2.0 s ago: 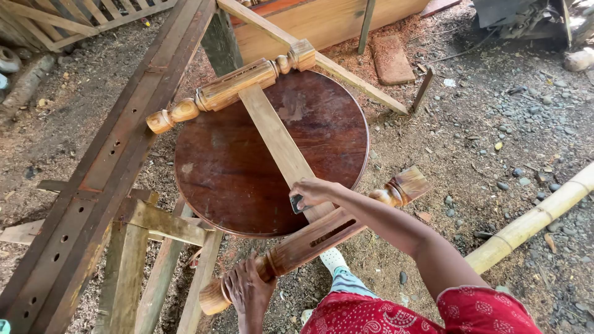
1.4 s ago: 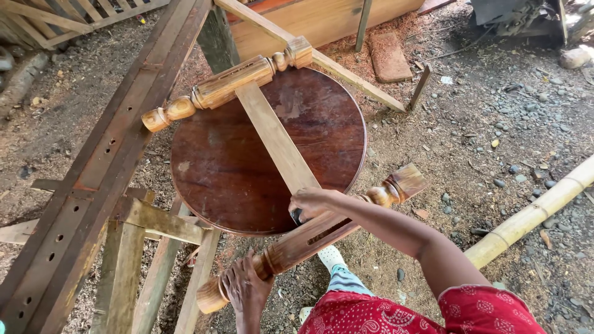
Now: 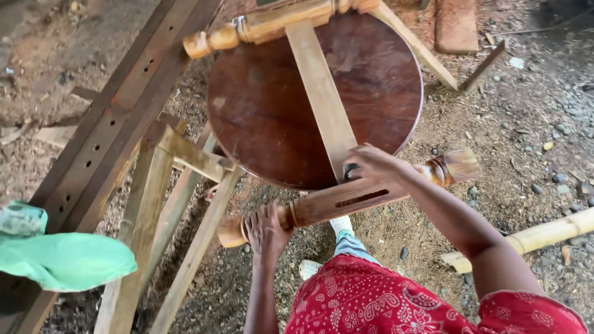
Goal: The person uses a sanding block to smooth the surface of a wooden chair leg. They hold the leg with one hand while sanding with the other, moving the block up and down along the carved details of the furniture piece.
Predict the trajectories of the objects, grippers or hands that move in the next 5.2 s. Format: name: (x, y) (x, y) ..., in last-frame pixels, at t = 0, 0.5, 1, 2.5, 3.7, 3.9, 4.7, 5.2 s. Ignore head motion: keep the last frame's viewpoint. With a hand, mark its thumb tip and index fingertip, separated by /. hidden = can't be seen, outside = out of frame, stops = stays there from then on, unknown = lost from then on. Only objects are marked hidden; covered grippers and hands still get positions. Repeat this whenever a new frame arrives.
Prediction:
dark sanding block: (350, 172) (354, 164) (368, 108) (376, 156) (376, 180) (367, 174) (358, 177) (353, 178)
left hand: (292, 230)/(272, 200) (294, 230)/(275, 200) (297, 233)/(277, 203) (301, 227)/(296, 202) (391, 200)/(373, 177) (391, 192)/(377, 175) (430, 186)/(425, 171) (360, 180)/(341, 172)
right hand: (346, 178)/(339, 166) (354, 170)/(348, 168) (361, 117)/(360, 112) (384, 163)/(379, 149) (415, 198)/(395, 168) (417, 194)/(406, 146) (430, 151)/(425, 147) (362, 130)/(349, 108)

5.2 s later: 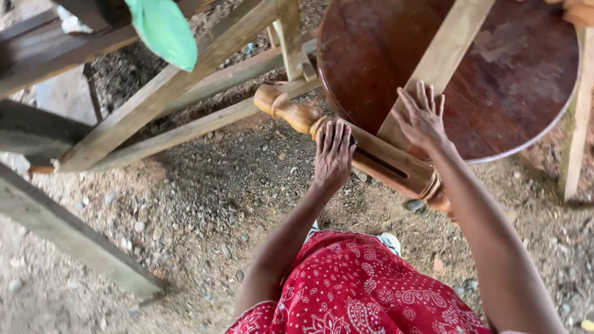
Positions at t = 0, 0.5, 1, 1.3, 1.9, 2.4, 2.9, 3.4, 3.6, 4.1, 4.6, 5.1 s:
dark sanding block: (351, 139) (387, 158) (347, 144) (330, 130) (307, 114) (394, 161) (339, 133) (319, 130) (305, 121) (362, 151) (391, 163) (300, 108)
left hand: (355, 146)/(347, 126) (389, 161)/(373, 146) (364, 151)/(329, 142) (346, 134)/(312, 127) (324, 110)/(292, 110) (426, 165)/(381, 159) (357, 130)/(320, 130) (330, 129)/(303, 126) (314, 124)/(292, 119) (373, 159)/(343, 146) (412, 171)/(374, 161) (306, 113)/(286, 106)
right hand: (394, 110)/(400, 86) (363, 89)/(375, 62) (362, 92)/(357, 75) (369, 86)/(363, 69) (369, 86)/(364, 69) (365, 84)/(359, 67) (366, 82)/(361, 65) (363, 83)/(360, 66) (363, 83)/(359, 65) (363, 83)/(360, 66) (364, 81)/(360, 63) (371, 83)/(368, 64)

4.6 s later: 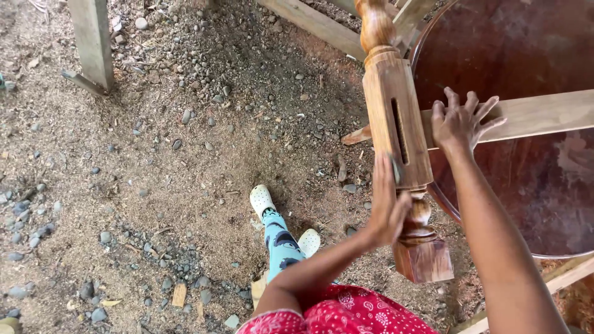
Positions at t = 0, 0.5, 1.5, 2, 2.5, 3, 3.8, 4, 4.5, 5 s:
dark sanding block: (395, 170) (373, 62) (376, 7) (391, 11) (396, 24) (397, 24) (398, 25) (399, 25) outside outside
left hand: (405, 192)/(383, 157) (374, 69)/(365, 51) (374, 24)/outside (390, 28)/(400, 4) (394, 39)/(404, 20) (401, 35)/(403, 31) (399, 18)/(398, 20) (398, 35)/(405, 22) (387, 7)/outside outside
right hand: (439, 103)/(450, 89) (442, 110)/(455, 96) (493, 94)/(537, 87) (527, 111)/(582, 111) (536, 135)/outside (537, 135)/outside (537, 129)/outside (537, 128)/outside (378, 47)/(377, 60) (367, 55)/(382, 52)

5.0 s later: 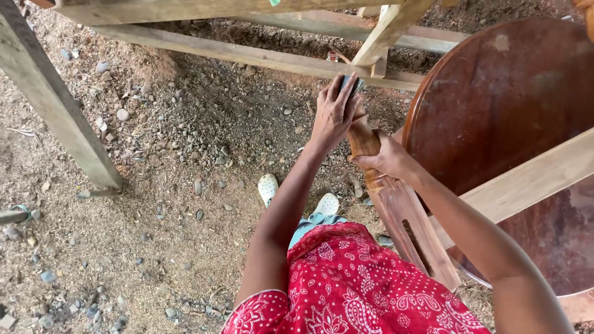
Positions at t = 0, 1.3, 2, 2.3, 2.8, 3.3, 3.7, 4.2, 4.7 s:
dark sanding block: (352, 85) (340, 113) (334, 105) (341, 123) (337, 119) (336, 109) (348, 123) (346, 100) hidden
left hand: (359, 98)/(355, 73) (356, 126)/(340, 107) (346, 112)/(327, 96) (350, 133)/(331, 116) (343, 128)/(327, 111) (356, 120)/(334, 100) (352, 146)/(361, 118) (358, 113)/(363, 106) (350, 111)/(353, 107)
right hand: (354, 163)/(365, 141) (372, 121)/(357, 125) (363, 125)/(363, 124) (362, 123)/(362, 125) (363, 123)/(363, 129) (370, 120)/(365, 123) (378, 120)/(368, 136) (361, 171)/(382, 163) (367, 173)/(379, 172)

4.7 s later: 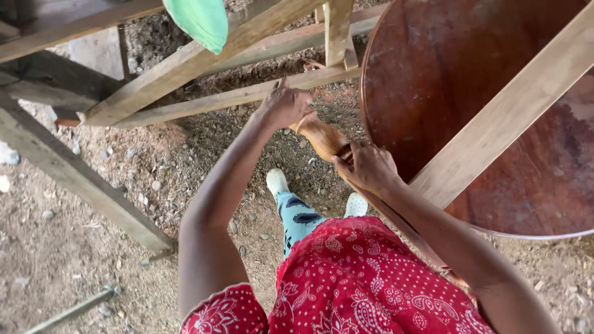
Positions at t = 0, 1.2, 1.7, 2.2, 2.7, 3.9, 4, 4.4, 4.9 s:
dark sanding block: hidden (283, 85) (322, 109) (336, 111) (343, 120) (345, 121) (335, 111) (339, 115) (351, 127)
left hand: (307, 110)/(311, 105) (284, 96)/(289, 98) (319, 116)/(327, 118) (331, 120)/(340, 119) (340, 127)/(349, 126) (345, 122)/(351, 128) (336, 115)/(343, 118) (341, 115)/(348, 121) (354, 127)/(356, 135)
right hand: (336, 160)/(352, 153) (412, 221)/(459, 240) (481, 244)/(527, 264) (517, 242)/(519, 266) (512, 234)/(521, 264) (514, 243)/(514, 252) (521, 239)/(516, 252) (518, 244)/(513, 252) (517, 238)/(521, 254)

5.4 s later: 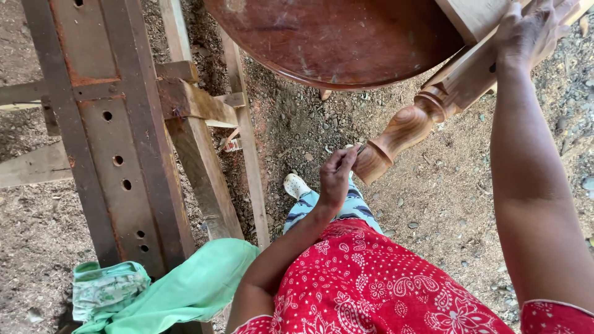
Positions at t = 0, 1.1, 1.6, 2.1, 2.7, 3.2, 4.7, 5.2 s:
dark sanding block: (353, 154) hidden hidden (254, 283) (293, 165) (284, 183) (292, 188) (288, 188)
left hand: (353, 154)/(359, 151) (336, 160)/(341, 158) (252, 238)/(259, 235) (241, 268)/(248, 254) (282, 168)/(291, 159) (281, 173)/(289, 169) (287, 170)/(306, 168) (281, 170)/(304, 170)
right hand: (521, 1)/(536, 1) (497, 13)/(506, 16) (336, 93)/(350, 70) (299, 96)/(310, 69) (398, 32)/(414, 19) (414, 29)/(434, 17) (431, 31)/(457, 7) (439, 30)/(470, 4)

